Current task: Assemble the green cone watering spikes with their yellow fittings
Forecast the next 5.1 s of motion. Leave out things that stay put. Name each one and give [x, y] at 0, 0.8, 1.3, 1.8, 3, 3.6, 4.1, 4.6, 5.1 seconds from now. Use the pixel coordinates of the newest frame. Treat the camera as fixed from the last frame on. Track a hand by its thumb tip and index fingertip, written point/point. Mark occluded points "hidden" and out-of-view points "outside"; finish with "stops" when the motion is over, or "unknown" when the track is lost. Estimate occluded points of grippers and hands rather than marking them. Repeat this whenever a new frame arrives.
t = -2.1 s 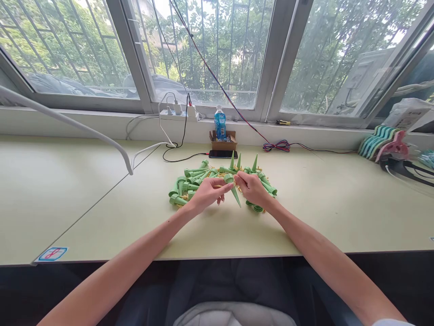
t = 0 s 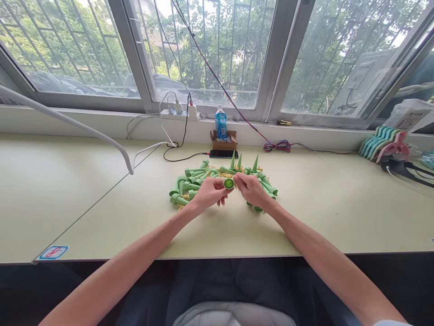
left hand: [237, 190]/[228, 195] [231, 177]/[233, 185] [238, 187]/[229, 189] [235, 190]/[231, 186] [225, 169]/[225, 190] [231, 176]/[234, 196] [233, 180]/[234, 193] [237, 186]/[228, 192] [236, 188]/[231, 187]

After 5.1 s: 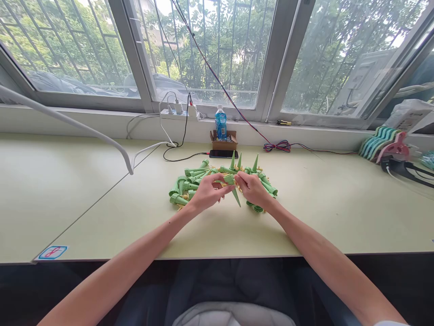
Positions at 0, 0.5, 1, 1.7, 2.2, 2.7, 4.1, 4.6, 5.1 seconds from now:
green cone watering spike: [233, 188] [232, 185] [231, 183] [231, 180] [230, 181] [231, 184] [230, 178] [231, 179] [232, 175]
left hand: [237, 188]/[231, 187] [237, 189]/[228, 185] [235, 189]/[226, 187] [236, 187]/[231, 191] [229, 173]/[237, 193] [231, 177]/[235, 189] [237, 191]/[233, 185] [233, 189]/[234, 185] [237, 185]/[230, 180]

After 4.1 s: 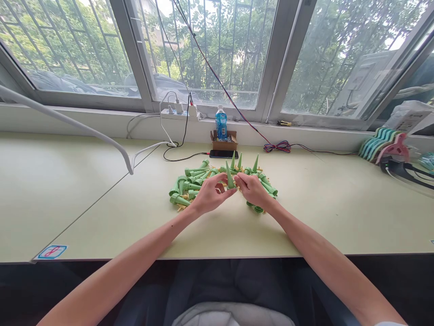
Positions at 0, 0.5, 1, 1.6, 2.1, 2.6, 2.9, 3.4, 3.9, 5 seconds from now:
green cone watering spike: [230, 178] [231, 179] [232, 175] [231, 179] [231, 183] [234, 187] [236, 191] [234, 191] [232, 188] [233, 180]
left hand: [237, 191]/[233, 185] [233, 189]/[234, 185] [237, 185]/[230, 180] [232, 176]/[233, 194] [233, 179]/[232, 194] [232, 180]/[230, 194] [235, 183]/[228, 194] [237, 187]/[229, 188] [238, 190]/[231, 184] [233, 178]/[229, 186]

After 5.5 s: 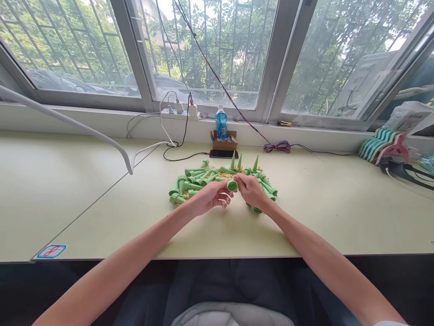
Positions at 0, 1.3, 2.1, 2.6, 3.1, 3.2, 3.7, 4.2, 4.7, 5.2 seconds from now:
green cone watering spike: [233, 186] [231, 177] [232, 182] [234, 187] [235, 191] [235, 191] [234, 191] [233, 188] [230, 189] [229, 190]
left hand: [233, 180]/[235, 190] [234, 186]/[232, 183] [234, 178]/[229, 196] [233, 179]/[229, 197] [236, 186]/[225, 194] [236, 186]/[225, 194] [236, 186]/[226, 192] [236, 186]/[228, 189] [234, 180]/[230, 181] [233, 180]/[232, 187]

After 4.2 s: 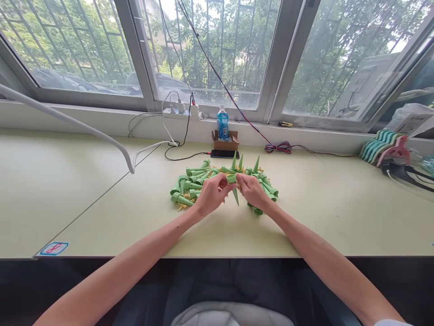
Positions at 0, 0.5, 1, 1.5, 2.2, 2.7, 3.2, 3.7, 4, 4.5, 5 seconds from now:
left hand: [237, 186]/[229, 188] [235, 180]/[231, 181] [235, 180]/[233, 187] [235, 181]/[232, 189] [234, 181]/[232, 190] [234, 180]/[234, 189] [235, 181]/[233, 191] [235, 181]/[234, 186] stops
right hand: [236, 174]/[242, 188] [233, 177]/[239, 188] [231, 181]/[242, 190] [231, 182]/[244, 192] [231, 183]/[244, 192] [233, 179]/[240, 191] [232, 180]/[239, 192] stops

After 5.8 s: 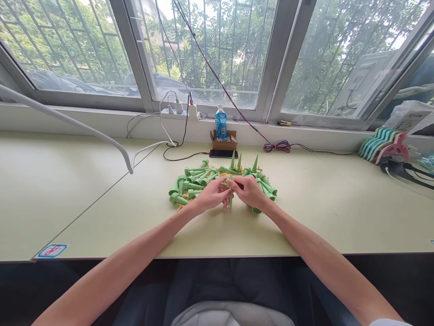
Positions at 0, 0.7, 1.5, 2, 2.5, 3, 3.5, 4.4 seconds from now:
left hand: [239, 189]/[235, 189] [230, 181]/[231, 170] [231, 196]/[230, 187] [230, 190]/[229, 185] [217, 181]/[220, 185] [219, 184]/[221, 188] stops
right hand: [228, 181]/[240, 193] [236, 173]/[241, 187] [233, 184]/[240, 191] [235, 180]/[241, 188] [236, 179]/[240, 188] [240, 176]/[242, 184] [241, 169]/[241, 175] [238, 174]/[237, 178]

